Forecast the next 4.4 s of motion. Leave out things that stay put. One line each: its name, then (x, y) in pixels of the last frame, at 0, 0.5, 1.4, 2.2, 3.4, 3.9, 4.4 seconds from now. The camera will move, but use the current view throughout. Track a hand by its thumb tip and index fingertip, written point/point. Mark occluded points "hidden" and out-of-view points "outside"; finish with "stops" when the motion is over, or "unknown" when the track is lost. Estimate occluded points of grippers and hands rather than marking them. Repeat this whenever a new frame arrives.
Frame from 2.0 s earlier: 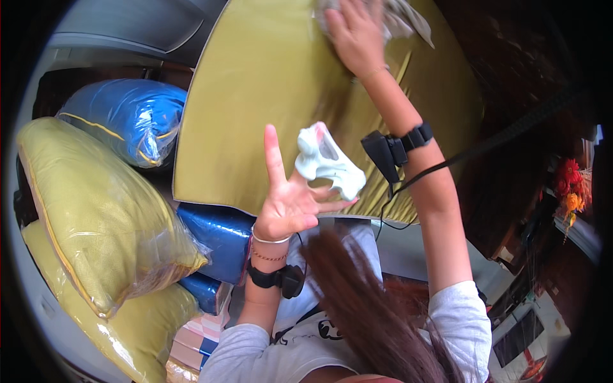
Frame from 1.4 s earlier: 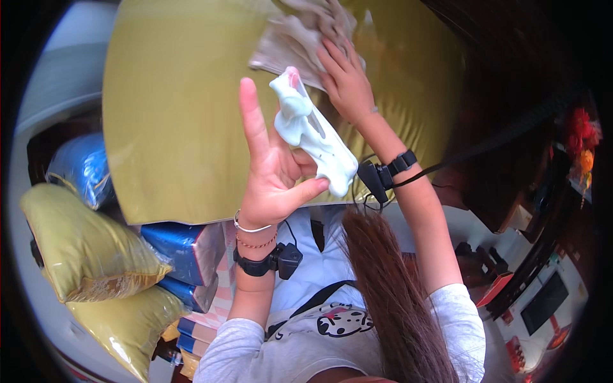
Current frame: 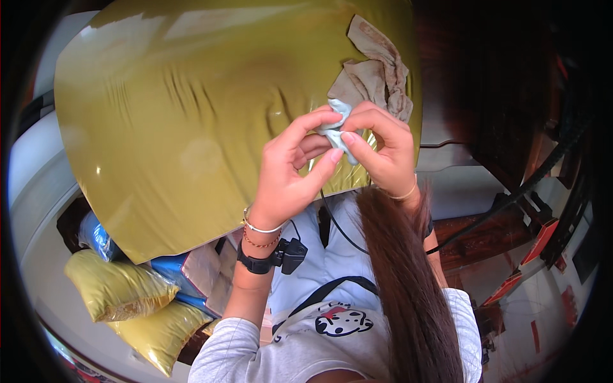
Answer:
pale blue slime lump: (338, 132) (315, 140) (355, 139) (373, 133) (390, 121) (395, 129) (395, 148)
left hand: (337, 147)/(333, 110) (306, 144)/(300, 126) (350, 128)/(344, 130) (362, 112)/(360, 109) (369, 107)/(372, 90) (378, 116)/(376, 104) (374, 136)/(375, 127)
right hand: (344, 135)/(346, 128) (316, 157)/(331, 101) (359, 116)/(355, 130) (376, 107)/(369, 115) (386, 106)/(390, 115) (387, 115)/(391, 126) (385, 135)/(388, 143)

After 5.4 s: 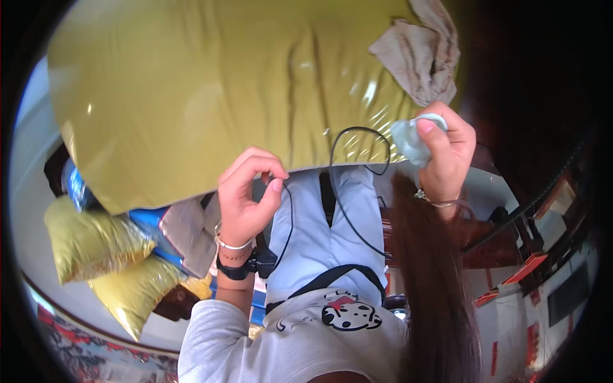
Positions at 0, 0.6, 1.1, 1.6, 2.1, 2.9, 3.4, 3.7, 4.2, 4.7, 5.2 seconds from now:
pale blue slime lump: (414, 140) (275, 176) (211, 224) (185, 233) (210, 235) (249, 205) (259, 198) (278, 182) (231, 232) (205, 286) (231, 253)
left hand: (277, 175)/(276, 171) (237, 226)/(238, 232) (265, 221)/(255, 214) (200, 255)/(188, 225) (230, 245)/(213, 248) (267, 225)/(253, 222) (242, 220)/(240, 226) (271, 229)/(267, 235) (252, 231)/(247, 215) (221, 294)/(216, 263) (218, 255)/(242, 238)
right hand: (414, 117)/(408, 130) (264, 158)/(275, 165) (195, 213)/(207, 214) (184, 257)/(189, 216) (238, 295)/(221, 214) (294, 256)/(261, 186) (325, 231)/(274, 172) (332, 204)/(284, 164) (267, 265)/(240, 213) (215, 297)/(196, 291) (244, 296)/(209, 252)

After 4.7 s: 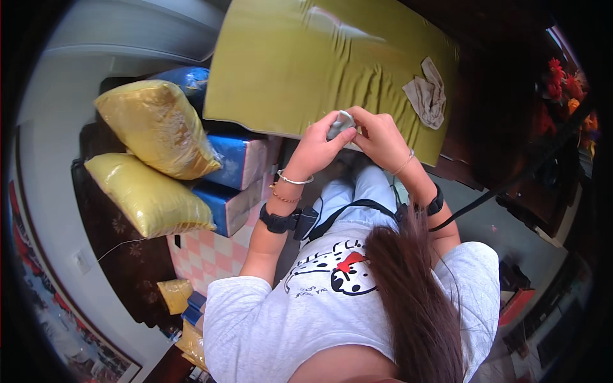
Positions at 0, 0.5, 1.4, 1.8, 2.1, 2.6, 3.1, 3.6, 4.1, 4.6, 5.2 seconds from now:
pale blue slime lump: (341, 125) (371, 105) (308, 25) (262, 19) (292, 22) (293, 22) (252, 25) (213, 33) (214, 21) (209, 37) (209, 39)
long thin slime strand: hidden hidden hidden hidden hidden (314, 65) (294, 64) (296, 74) (307, 69) (310, 75) (311, 83)
left hand: (353, 129)/(349, 119) (372, 97)/(375, 103) (318, 22)/(317, 22) (274, 15)/(273, 15) (302, 16)/(301, 19) (305, 16)/(304, 21) (262, 18)/(257, 22) (224, 24)/(219, 30) (220, 13)/(220, 15) (216, 27)/(215, 31) (219, 32)/(218, 34)
right hand: (348, 129)/(348, 114) (387, 103)/(387, 80) (337, 27)/(335, 33) (344, 30)/(344, 31) (319, 19)/(315, 19) (323, 23)/(322, 24) (331, 34)/(332, 36) (371, 46)/(373, 49) (396, 43)/(397, 47) (420, 55)/(420, 57) (420, 63)/(422, 66)

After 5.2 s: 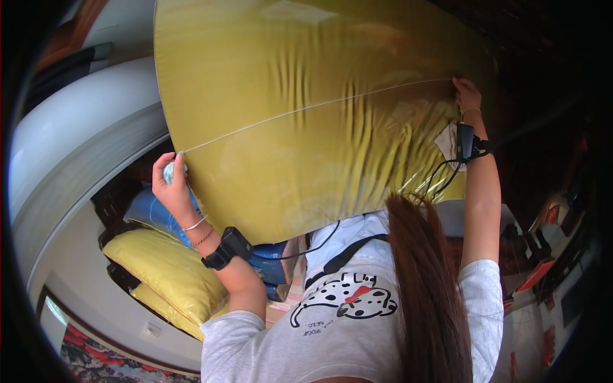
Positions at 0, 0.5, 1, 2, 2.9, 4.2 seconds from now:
pale blue slime lump: (171, 172) (179, 181) (180, 195) (376, 148) (381, 142) (243, 184)
long thin slime strand: (314, 105) (314, 111) (293, 111) stops
left hand: (176, 152)/(176, 154) (183, 163)/(173, 155) (175, 183)/(164, 185) (383, 146)/(375, 135) (384, 139)/(381, 132) (252, 167)/(248, 168)
right hand: (453, 76)/(454, 77) (459, 78)/(462, 77) (481, 72)/(475, 74) (391, 151)/(387, 140) (402, 130)/(402, 123) (365, 124)/(371, 118)

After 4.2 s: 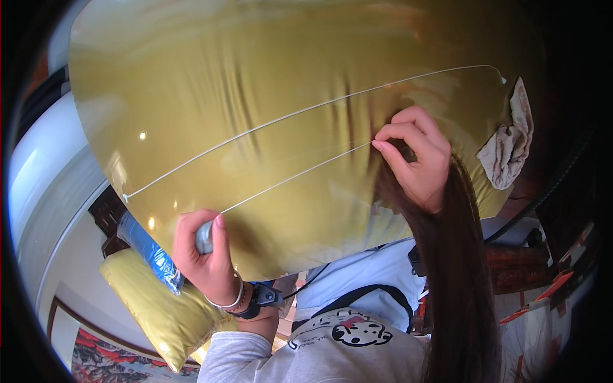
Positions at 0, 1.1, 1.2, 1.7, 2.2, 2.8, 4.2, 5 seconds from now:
pale blue slime lump: (205, 237) (147, 252) (142, 250) (143, 238) (140, 236) (140, 235) (143, 229) (144, 229)
left hand: (216, 213)/(211, 215) (148, 232)/(147, 234) (144, 228)/(143, 230) (143, 218)/(144, 219) (144, 216)/(128, 210) (144, 216)/(125, 208) (142, 209)/(130, 207) (140, 210)/(131, 209)
right hand: (380, 141)/(389, 134) (402, 146)/(409, 141) (408, 145)/(414, 140) (406, 130)/(411, 126) (404, 128)/(424, 106) (413, 147)/(425, 113) (416, 127)/(420, 121) (362, 186)/(353, 164)

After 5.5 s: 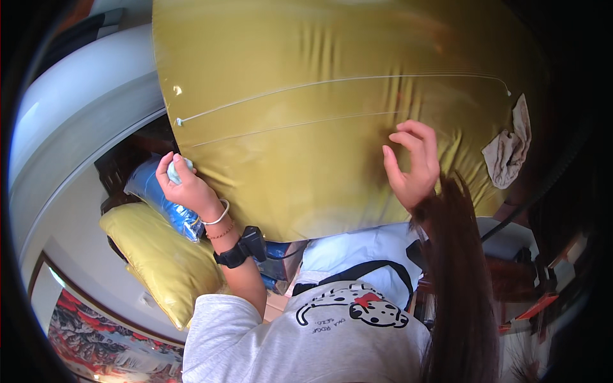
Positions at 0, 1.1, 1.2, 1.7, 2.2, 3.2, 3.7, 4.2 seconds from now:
pale blue slime lump: (178, 170) (193, 152) (185, 162) (260, 135) (299, 129) (230, 145) (174, 170) (175, 169)
left hand: (176, 154)/(173, 152) (202, 161)/(189, 154) (196, 169)/(180, 164) (261, 150)/(254, 137) (303, 141)/(302, 130) (230, 148)/(224, 141) (166, 173)/(164, 162) (168, 170)/(166, 160)
right hand: (389, 146)/(393, 134) (307, 170)/(292, 155) (308, 170)/(294, 156) (330, 172)/(320, 161) (351, 184)/(349, 173) (353, 172)/(349, 163) (345, 172)/(338, 163) (344, 162)/(337, 152)

